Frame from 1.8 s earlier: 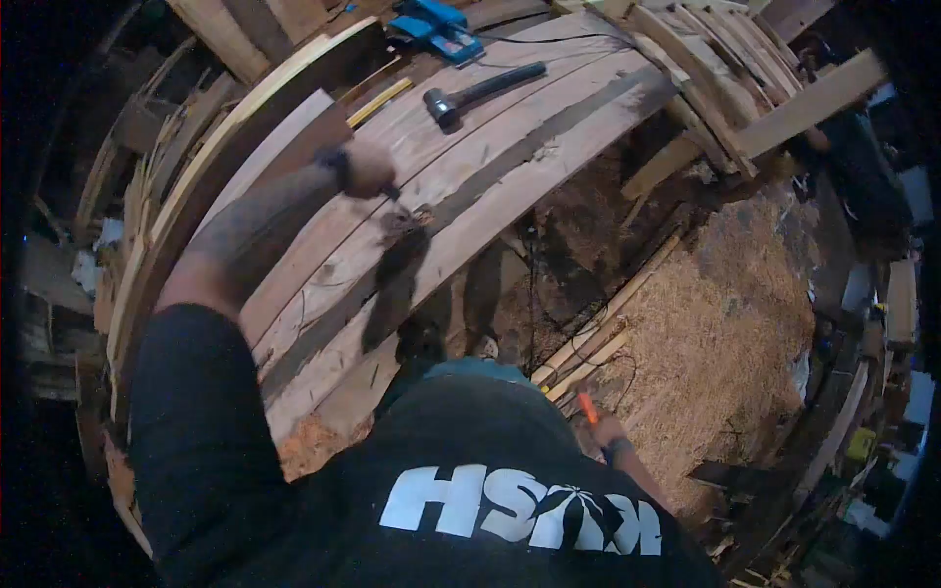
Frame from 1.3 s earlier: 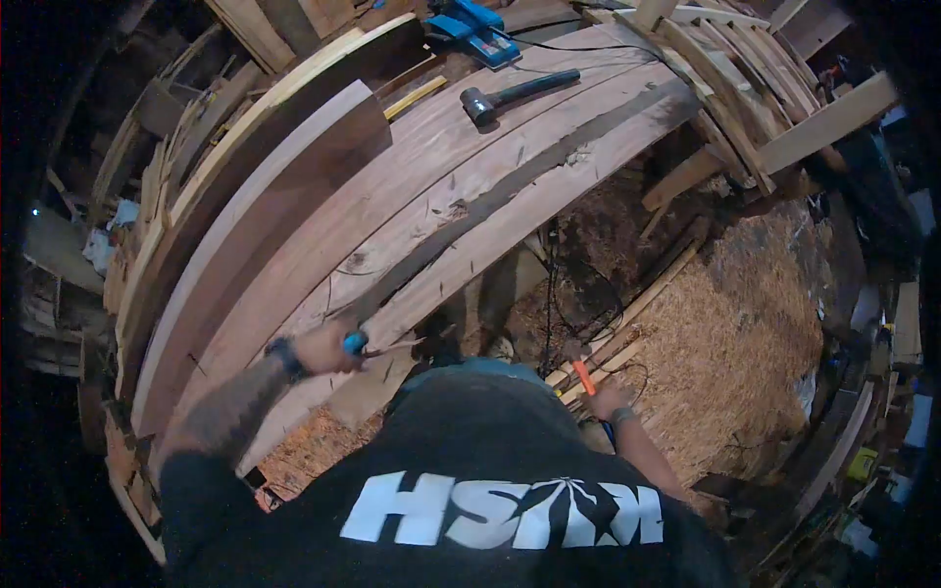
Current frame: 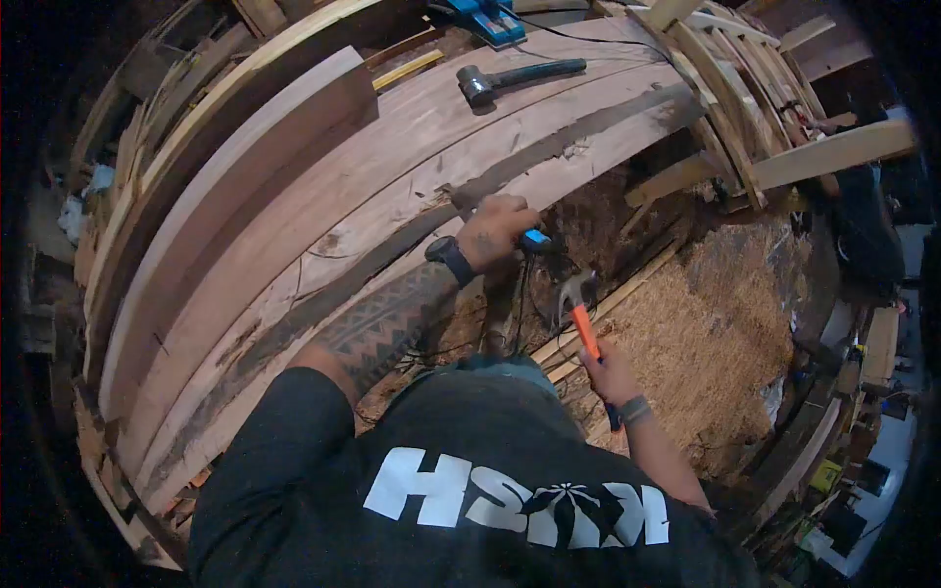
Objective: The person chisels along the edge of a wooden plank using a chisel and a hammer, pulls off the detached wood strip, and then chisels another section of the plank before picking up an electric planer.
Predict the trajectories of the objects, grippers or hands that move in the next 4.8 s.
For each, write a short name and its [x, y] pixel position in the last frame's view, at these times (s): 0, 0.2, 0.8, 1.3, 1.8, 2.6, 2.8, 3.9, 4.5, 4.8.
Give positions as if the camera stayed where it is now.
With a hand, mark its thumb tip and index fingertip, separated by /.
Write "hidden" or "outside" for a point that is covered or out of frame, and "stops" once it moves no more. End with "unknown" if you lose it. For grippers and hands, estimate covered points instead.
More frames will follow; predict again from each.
blue-handled chisel: [529, 237] [536, 231] [541, 225] [539, 223] [534, 221] [530, 221] [532, 222] [451, 183] [398, 343] [389, 441]
orange-handled claw hammer: [587, 332] [617, 304] [647, 332] [647, 346] [542, 310] [557, 301] [569, 328] hidden hidden [537, 311]
left hand: [525, 248]/[529, 229] [525, 245]/[533, 225] [528, 240]/[532, 222] [528, 235]/[529, 222] [521, 243]/[527, 229] [518, 239]/[521, 223] [520, 231]/[526, 216] [449, 209]/[443, 194] [396, 370]/[388, 355] [395, 456]/[384, 455]
right hand: [582, 352]/[588, 356] [605, 326]/[601, 324] [607, 326]/[600, 322] [601, 327]/[588, 323] [538, 323]/[536, 318] [552, 307]/[542, 321] [562, 339]/[562, 356] [566, 318]/[573, 320] [537, 306]/[544, 305] [528, 317]/[534, 315]

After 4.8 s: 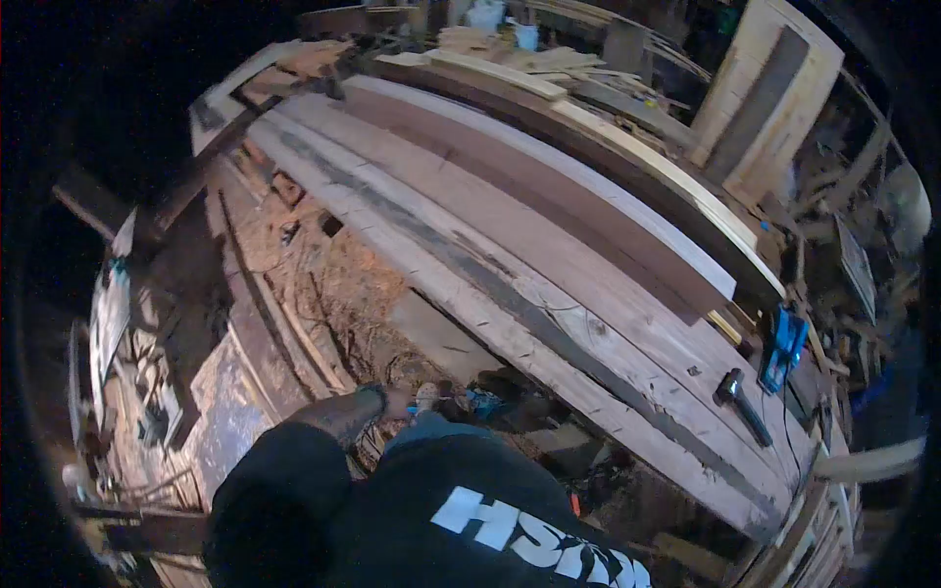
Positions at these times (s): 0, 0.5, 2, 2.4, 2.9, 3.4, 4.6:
blue-handled chisel: [412, 410] [372, 346] [688, 428] [685, 420] stops
orange-handled claw hammer: [575, 504] [528, 487] [651, 450] [651, 450] hidden hidden hidden
blue electric planer: [782, 348] [782, 348] [782, 348] [782, 348] [783, 354] [780, 350] [832, 282]
left hand: [409, 422]/[402, 410] [374, 356]/[374, 351] [687, 444]/[691, 429] [714, 416]/[715, 406] [794, 348]/[786, 336] [795, 350]/[785, 336] [833, 263]/[829, 265]
right hand: [568, 500]/[569, 504] [516, 508]/[529, 509] outside outside outside unknown

